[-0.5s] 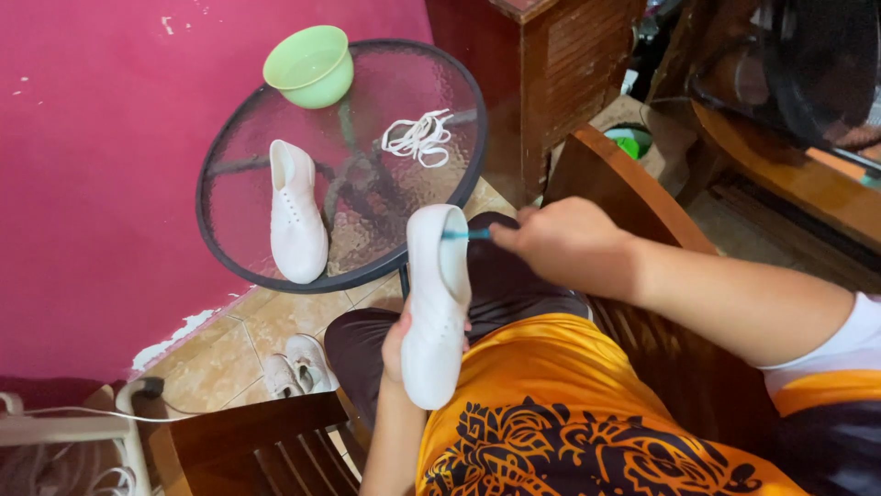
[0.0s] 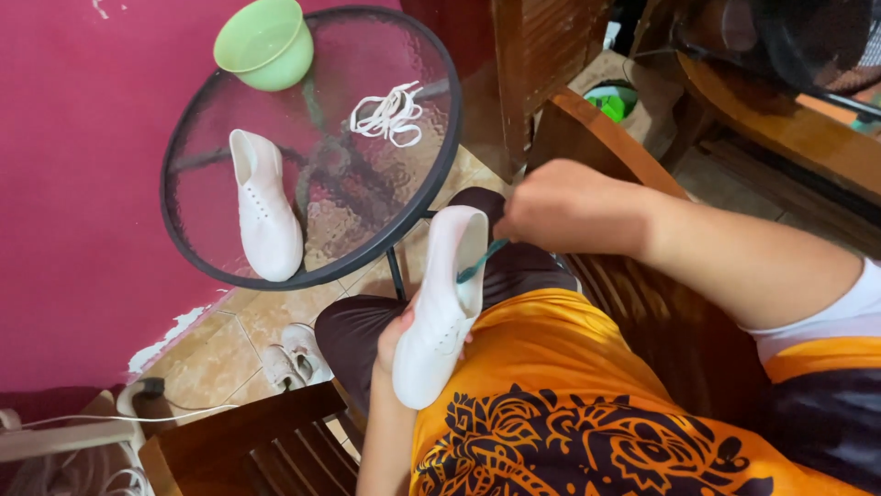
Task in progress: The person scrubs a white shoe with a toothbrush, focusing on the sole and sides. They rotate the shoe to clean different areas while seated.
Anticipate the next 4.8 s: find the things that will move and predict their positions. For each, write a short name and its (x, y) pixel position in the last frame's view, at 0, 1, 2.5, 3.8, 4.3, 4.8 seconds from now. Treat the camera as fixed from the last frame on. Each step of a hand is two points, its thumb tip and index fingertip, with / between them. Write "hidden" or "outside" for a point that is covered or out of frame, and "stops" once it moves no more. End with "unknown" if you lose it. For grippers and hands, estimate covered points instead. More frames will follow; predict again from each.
white shoe: (440, 306) (444, 308) (440, 300) (409, 289) (420, 289) (397, 301)
teal toothbrush: (490, 252) hidden (485, 230) (433, 236) (454, 219) (420, 290)
left hand: (395, 312)/(428, 286) (418, 315)/(447, 279) (410, 304)/(445, 278) (386, 311)/(403, 272) (395, 308)/(403, 264) (359, 321)/(421, 278)
right hand: (509, 233)/(516, 234) (513, 258)/(523, 267) (511, 221)/(521, 235) (472, 252)/(465, 254) (465, 215)/(468, 229) (462, 332)/(450, 324)

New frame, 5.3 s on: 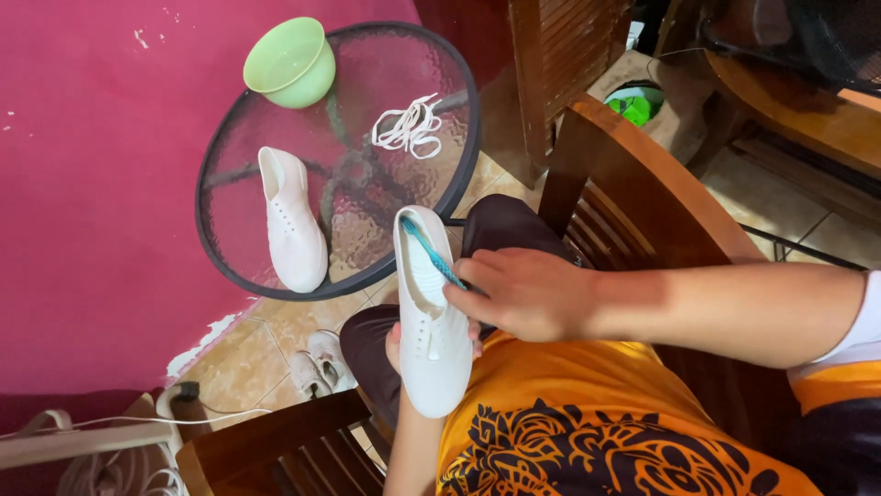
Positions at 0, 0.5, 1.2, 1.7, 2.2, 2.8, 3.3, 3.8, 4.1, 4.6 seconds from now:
white shoe: (431, 311) (430, 315) (462, 321) (448, 311) (457, 310) (452, 304) (435, 298) (435, 304) (453, 299) (389, 312)
teal toothbrush: (443, 265) (457, 323) (497, 248) (539, 182) (541, 187) (498, 221) (518, 245) (504, 237) (501, 229) (517, 174)
left hand: (387, 325)/(455, 291) (400, 324)/(441, 318) (431, 318)/(502, 316) (418, 306)/(474, 290) (428, 305)/(483, 290) (425, 319)/(440, 273) (423, 310)/(409, 268) (426, 323)/(415, 268) (435, 319)/(422, 274) (344, 330)/(415, 267)
right hand: (469, 318)/(450, 289) (473, 357)/(469, 365) (482, 254)/(480, 250) (534, 181)/(520, 188) (528, 196)/(531, 193) (490, 229)/(502, 226) (503, 266)/(505, 254) (492, 222)/(490, 237) (493, 215)/(493, 225) (534, 161)/(523, 166)

